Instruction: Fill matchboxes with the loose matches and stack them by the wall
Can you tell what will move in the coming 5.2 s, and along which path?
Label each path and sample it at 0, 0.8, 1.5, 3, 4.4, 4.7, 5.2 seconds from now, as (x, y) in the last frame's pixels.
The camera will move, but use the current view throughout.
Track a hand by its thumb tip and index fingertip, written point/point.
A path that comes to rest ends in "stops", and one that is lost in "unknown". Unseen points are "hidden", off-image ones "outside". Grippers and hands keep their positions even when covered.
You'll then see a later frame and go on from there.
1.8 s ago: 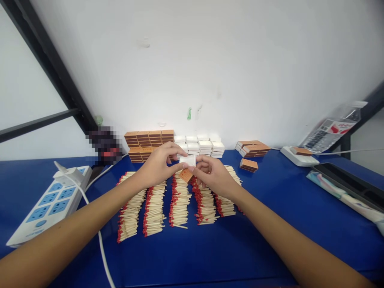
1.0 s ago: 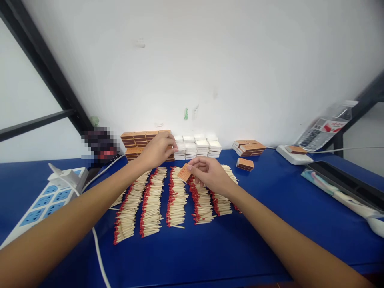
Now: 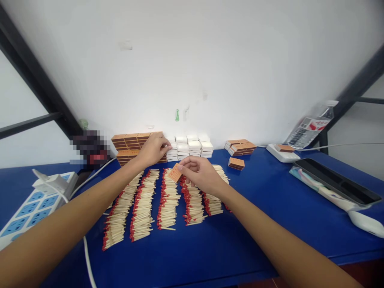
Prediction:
orange matchbox sleeve: (175, 173) (176, 165) (155, 149) stops
orange matchbox sleeve: (236, 162) (236, 162) (236, 162) (236, 162) (221, 159) (161, 188) (156, 184)
orange matchbox sleeve: (236, 166) (236, 166) (236, 166) (236, 167) (244, 178) stops
left hand: (171, 147)/(170, 150) (179, 170)/(178, 163) (157, 151)/(154, 147) (157, 154)/(155, 150) (154, 185)/(157, 177) (166, 199)/(167, 180) (163, 191)/(161, 179)
right hand: (176, 167)/(178, 170) (177, 162)/(183, 168) (180, 162)/(183, 167) (231, 166)/(232, 160) (219, 165)/(223, 160) (172, 194)/(165, 182) (164, 190)/(172, 190)

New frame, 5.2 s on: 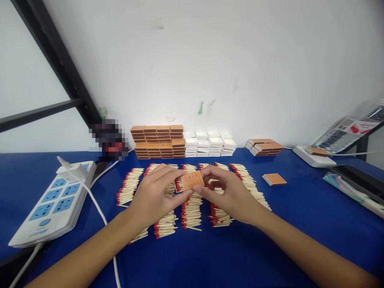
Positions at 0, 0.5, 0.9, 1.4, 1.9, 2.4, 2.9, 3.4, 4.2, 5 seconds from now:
orange matchbox sleeve: (193, 181) (205, 168) (211, 165) (209, 168) (210, 166) (210, 165) (211, 166) (211, 165) (216, 160) (215, 158)
white matchbox tray: (179, 185) (174, 169) (131, 171) (115, 224) (119, 214) (118, 207) (117, 207) (116, 191) (197, 136) (204, 141)
bunch of red-tipped matches: (179, 185) (173, 169) (131, 170) (115, 223) (118, 218) (119, 215) (120, 212) stops
left hand: (191, 188)/(190, 175) (176, 177)/(173, 164) (133, 176)/(130, 169) (115, 229)/(122, 212) (116, 221)/(127, 205) (120, 214)/(125, 195) (116, 215)/(124, 192) (118, 200)/(122, 174) (198, 139)/(203, 133) (205, 144)/(205, 140)
right hand: (195, 187)/(201, 188) (207, 165)/(214, 175) (212, 162)/(218, 169) (210, 164)/(217, 171) (211, 162)/(217, 170) (213, 161)/(219, 169) (213, 161)/(219, 169) (213, 161)/(219, 169) (217, 155)/(221, 164) (217, 156)/(222, 163)

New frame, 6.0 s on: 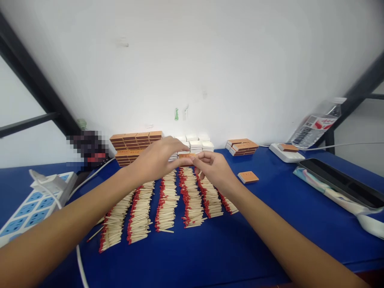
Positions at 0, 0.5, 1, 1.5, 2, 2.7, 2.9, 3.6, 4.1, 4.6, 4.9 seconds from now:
orange matchbox sleeve: (185, 157) (142, 154) (142, 150) (136, 149) (133, 150) stops
left hand: (187, 155)/(186, 150) (145, 159)/(147, 152) (144, 153)/(146, 149) (145, 153)/(143, 147) (145, 151)/(139, 147) (128, 160)/(108, 163) (128, 159)/(109, 163) (130, 163)/(112, 165) (130, 163)/(113, 166) (129, 164)/(114, 167) (126, 163)/(109, 169)
right hand: (186, 158)/(193, 164) (184, 160)/(190, 161) (184, 162)/(188, 167) (183, 164)/(187, 170) (183, 166)/(187, 171) (182, 168)/(187, 173) (182, 168)/(187, 173) (182, 169)/(187, 173) (182, 169)/(186, 173) (181, 169)/(186, 174) (213, 158)/(216, 157)

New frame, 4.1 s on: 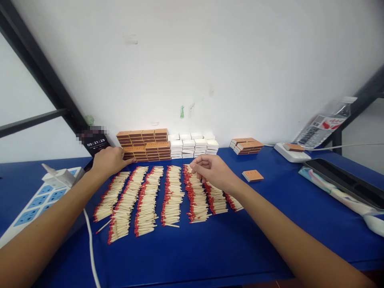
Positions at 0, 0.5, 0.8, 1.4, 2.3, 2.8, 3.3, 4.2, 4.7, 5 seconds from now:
orange matchbox sleeve: (253, 175) (253, 175) (253, 175) (249, 175) hidden hidden hidden (198, 172) (181, 179) (173, 188)
bunch of red-tipped matches: (103, 212) (103, 212) (103, 212) (104, 213) (106, 206) (107, 205) (105, 207) (106, 206) hidden hidden
left hand: (136, 159)/(120, 162) (135, 160)/(122, 162) (133, 159)/(116, 164) (108, 209)/(104, 198) (102, 208)/(106, 192) (101, 207)/(107, 191) (111, 205)/(112, 187) (98, 211)/(96, 207) (150, 198)/(151, 175) (134, 206)/(131, 201)
right hand: (189, 165)/(193, 169) (188, 166)/(193, 170) (220, 155)/(222, 155) (250, 181)/(247, 174) unknown

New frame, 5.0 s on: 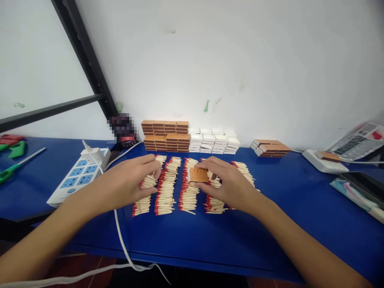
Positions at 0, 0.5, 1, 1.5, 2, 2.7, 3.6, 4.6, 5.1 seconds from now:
orange matchbox sleeve: (199, 174) (201, 172) (203, 170) (203, 170) (204, 170) (204, 169) (204, 170) (193, 165) (206, 158)
white matchbox tray: hidden hidden hidden hidden hidden hidden hidden (182, 166) (167, 170)
bunch of red-tipped matches: hidden hidden hidden hidden hidden hidden hidden (183, 166) (167, 169)
left hand: (157, 186)/(155, 182) (137, 205)/(137, 213) (139, 201)/(136, 210) (145, 207)/(141, 201) (136, 207)/(135, 199) (141, 212)/(130, 201) (153, 196)/(142, 185) (190, 172)/(188, 161) (167, 179)/(167, 166)
right hand: (197, 184)/(195, 171) (201, 179)/(198, 169) (202, 177)/(199, 168) (202, 178)/(199, 167) (203, 177)/(201, 167) (202, 177)/(201, 167) (202, 177)/(200, 166) (197, 170)/(202, 170) (208, 158)/(213, 167)

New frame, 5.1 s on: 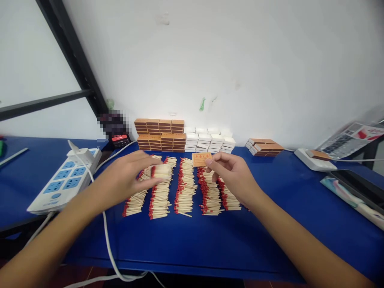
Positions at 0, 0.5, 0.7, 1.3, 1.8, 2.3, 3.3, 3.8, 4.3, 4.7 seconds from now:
orange matchbox sleeve: (202, 159) (204, 156) (206, 156) (206, 155) (205, 155) (206, 155) (206, 155) (206, 156) (209, 153) (211, 149)
white matchbox tray: (161, 172) (105, 208) (109, 204) (114, 195) (112, 197) (109, 196) (103, 203) (101, 200) (174, 131) (192, 131)
bunch of red-tipped matches: (161, 171) (105, 207) (109, 207) hidden hidden (119, 197) (115, 200) stops
left hand: (160, 182)/(161, 168) (109, 209)/(115, 202) (109, 207)/(121, 201) (110, 187)/(120, 182) (110, 202)/(115, 190) (107, 202)/(107, 190) (103, 205)/(109, 199) (97, 207)/(104, 201) (174, 133)/(170, 136) (194, 135)/(191, 133)
right hand: (204, 160)/(209, 168) (207, 157)/(213, 165) (207, 157)/(214, 164) (208, 156)/(214, 163) (208, 157)/(214, 163) (208, 157)/(214, 163) (208, 157)/(214, 163) (208, 157)/(215, 163) (211, 153)/(215, 160) (213, 150)/(218, 157)

